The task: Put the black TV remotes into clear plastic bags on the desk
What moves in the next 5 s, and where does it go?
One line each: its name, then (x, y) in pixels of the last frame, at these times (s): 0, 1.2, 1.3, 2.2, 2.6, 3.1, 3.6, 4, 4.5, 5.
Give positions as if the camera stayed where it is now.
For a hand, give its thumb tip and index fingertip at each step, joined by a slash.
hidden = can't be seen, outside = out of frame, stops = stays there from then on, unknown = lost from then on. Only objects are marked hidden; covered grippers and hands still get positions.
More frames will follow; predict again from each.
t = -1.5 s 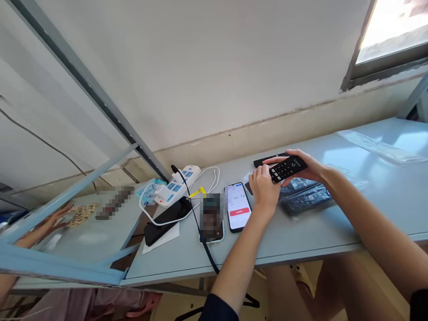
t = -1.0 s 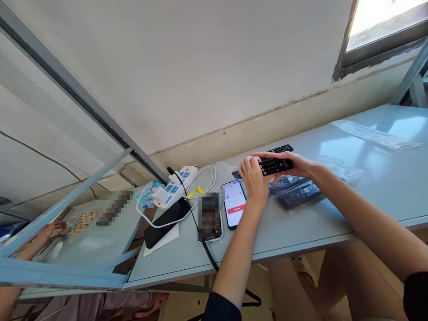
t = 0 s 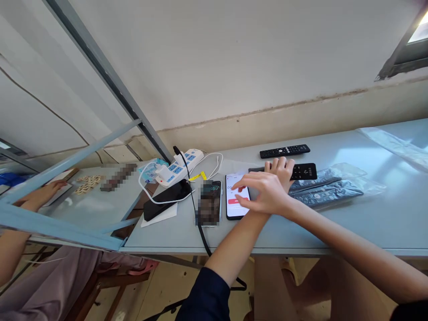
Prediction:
black TV remote: hidden (297, 178) (298, 178) (296, 177) (297, 177) (298, 178) (298, 176) (294, 170) (289, 166) (297, 164)
right hand: (240, 193)/(234, 191) (217, 220)/(211, 206) (217, 219)/(211, 206) (226, 200)/(224, 203) (226, 202)/(226, 205) (225, 203)/(224, 203) (228, 192)/(230, 195) (274, 145)/(284, 154) (289, 169)/(285, 179) (296, 163)/(284, 163)

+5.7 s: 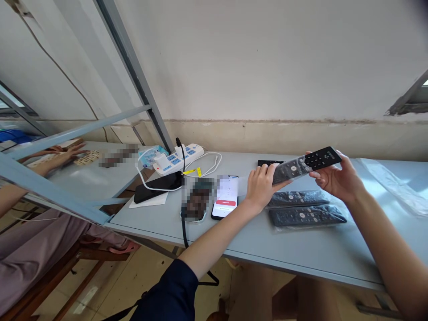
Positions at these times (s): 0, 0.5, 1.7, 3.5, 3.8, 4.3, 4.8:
black TV remote: (307, 164) (287, 175) (261, 187) (292, 186) stops
black TV remote: (276, 164) (276, 164) (276, 164) (276, 164) (276, 164) (286, 166) (296, 168)
clear plastic bag: (288, 171) (287, 175) (273, 184) (292, 183) stops
clear plastic bag: (395, 189) (395, 189) (395, 189) hidden (341, 195) (331, 183) (332, 188)
left hand: (289, 181)/(277, 167) (289, 185)/(278, 169) (291, 191)/(286, 166) (294, 191)/(303, 173) (305, 181)/(305, 179) (296, 182)/(301, 183) (287, 178)/(291, 181)
right hand: (327, 148)/(303, 157) (307, 171)/(301, 165) (302, 166)/(283, 178) unknown

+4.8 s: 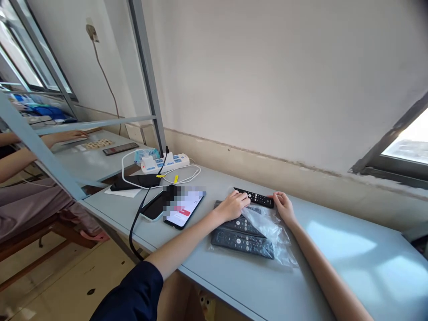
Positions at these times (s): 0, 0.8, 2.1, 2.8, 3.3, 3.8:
black TV remote: (255, 198) (263, 210) (276, 205) stops
clear plastic bag: (257, 220) (255, 198) (252, 209) (253, 210) (255, 217) (260, 223)
left hand: (241, 204)/(245, 208) (249, 204)/(244, 209) (250, 206)/(250, 208) (245, 206)/(248, 210) (251, 219)/(254, 213) (260, 228)/(261, 217)
right hand: (271, 195)/(268, 197) (274, 217)/(268, 211) (289, 217)/(273, 212) unknown

